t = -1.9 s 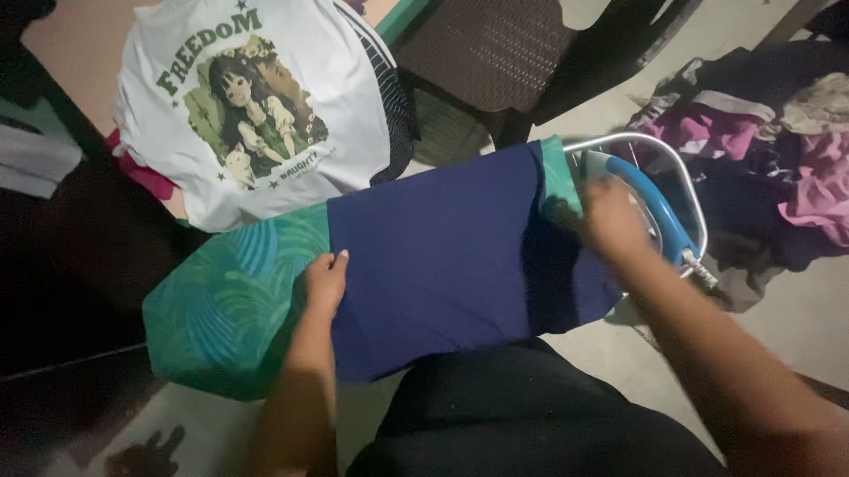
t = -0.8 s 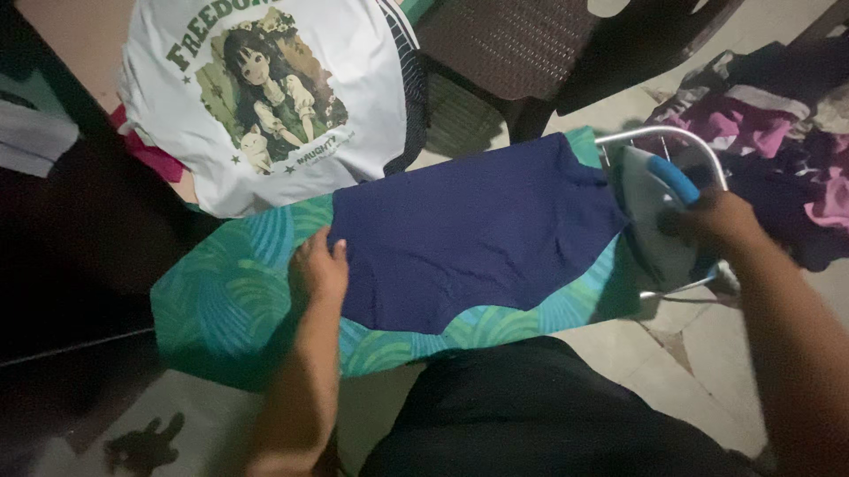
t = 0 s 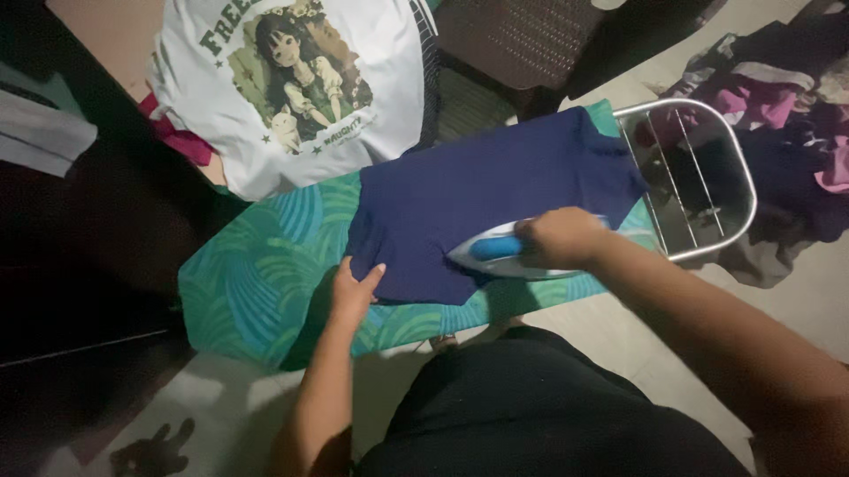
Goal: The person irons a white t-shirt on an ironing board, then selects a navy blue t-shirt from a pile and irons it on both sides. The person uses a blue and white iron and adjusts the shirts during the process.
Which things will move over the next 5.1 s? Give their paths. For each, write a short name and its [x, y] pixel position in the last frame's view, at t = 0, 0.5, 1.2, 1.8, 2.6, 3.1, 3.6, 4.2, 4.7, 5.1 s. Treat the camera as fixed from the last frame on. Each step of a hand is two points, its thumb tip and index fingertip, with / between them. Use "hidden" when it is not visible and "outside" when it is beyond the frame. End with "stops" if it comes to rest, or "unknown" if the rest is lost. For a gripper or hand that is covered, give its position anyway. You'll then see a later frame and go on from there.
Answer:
blue and white iron: [520, 252] [562, 247] [528, 270] [527, 266] [526, 268] [490, 274] [595, 268] [558, 250] [528, 232] [575, 269]
left hand: [380, 269]/[360, 259] [377, 274]/[364, 264] [417, 302]/[417, 256] [412, 304]/[406, 251] [412, 305]/[406, 252] [409, 303]/[403, 251] [459, 284]/[456, 227] stops
right hand: [526, 263]/[523, 239] [576, 254]/[577, 241] [536, 276]/[527, 256] [536, 266]/[537, 253] [535, 272]/[529, 255] [501, 281]/[492, 263] [593, 269]/[615, 251] [551, 245]/[569, 230] [519, 224]/[544, 212] [569, 263]/[587, 249]

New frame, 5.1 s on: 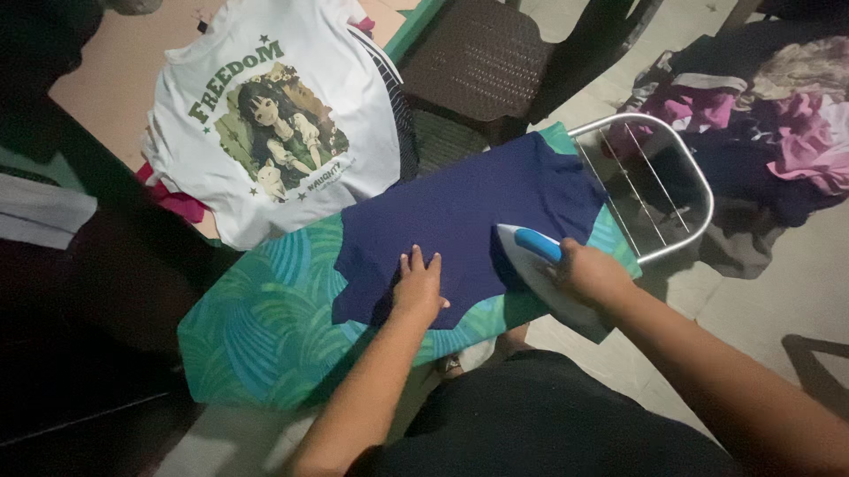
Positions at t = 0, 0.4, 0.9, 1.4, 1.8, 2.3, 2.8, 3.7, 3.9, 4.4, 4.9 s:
blue and white iron: [550, 273] [504, 240] [603, 288] [629, 217] [628, 196] [614, 172] [621, 205] [595, 201] [594, 175] [660, 184] [656, 168]
left hand: [445, 308]/[436, 254] [446, 306]/[437, 250] [483, 274]/[474, 224] [502, 266]/[498, 205] [501, 268]/[501, 208] [503, 268]/[502, 208] [509, 261]/[506, 201] [503, 264]/[500, 205] [502, 264]/[496, 209] [475, 287]/[453, 253] [436, 327]/[426, 291]
right hand: [545, 268]/[561, 253] [495, 236]/[516, 222] [585, 281]/[606, 269] [601, 219]/[629, 221] [595, 204]/[621, 201] [574, 177]/[598, 179] [591, 219]/[617, 216] [572, 211]/[595, 213] [576, 181]/[603, 183] [637, 181]/[660, 184] [601, 239]/[582, 229]

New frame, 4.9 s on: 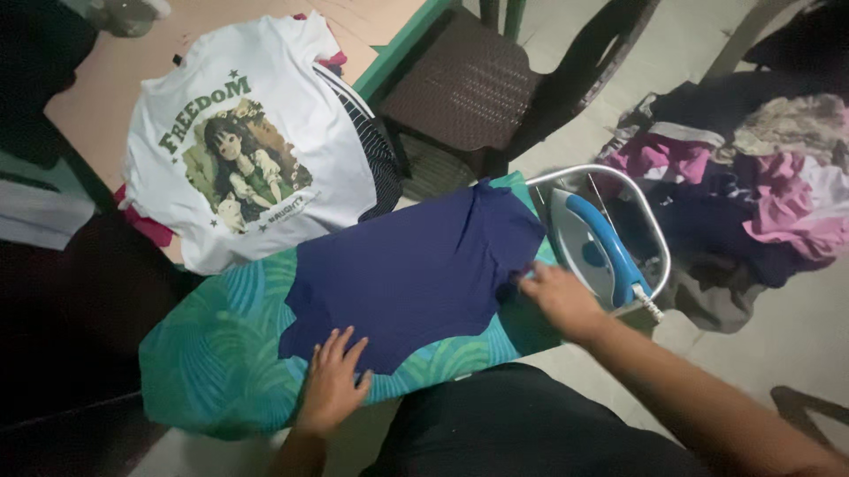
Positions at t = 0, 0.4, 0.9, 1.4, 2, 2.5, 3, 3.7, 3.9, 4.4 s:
navy blue t-shirt: [409, 281] [404, 284] [401, 259] [259, 166] [78, 183] [144, 172] [137, 156] stops
left hand: [368, 371]/[364, 334] [339, 367]/[338, 353] [318, 328]/[317, 323] [140, 215]/[145, 208] [4, 229]/[4, 221] [179, 193]/[148, 176] [179, 201]/[138, 190] [257, 182]/[202, 136] [276, 193]/[222, 148] [298, 208]/[240, 161]
right hand: [539, 296]/[523, 283] [525, 298]/[514, 284] [515, 253]/[523, 241] [453, 66]/[461, 47] [289, 34]/[284, 19] [248, 130]/[249, 89] [291, 117]/[311, 74] [381, 145]/[402, 75] [405, 154]/[429, 81] [430, 170]/[459, 97]

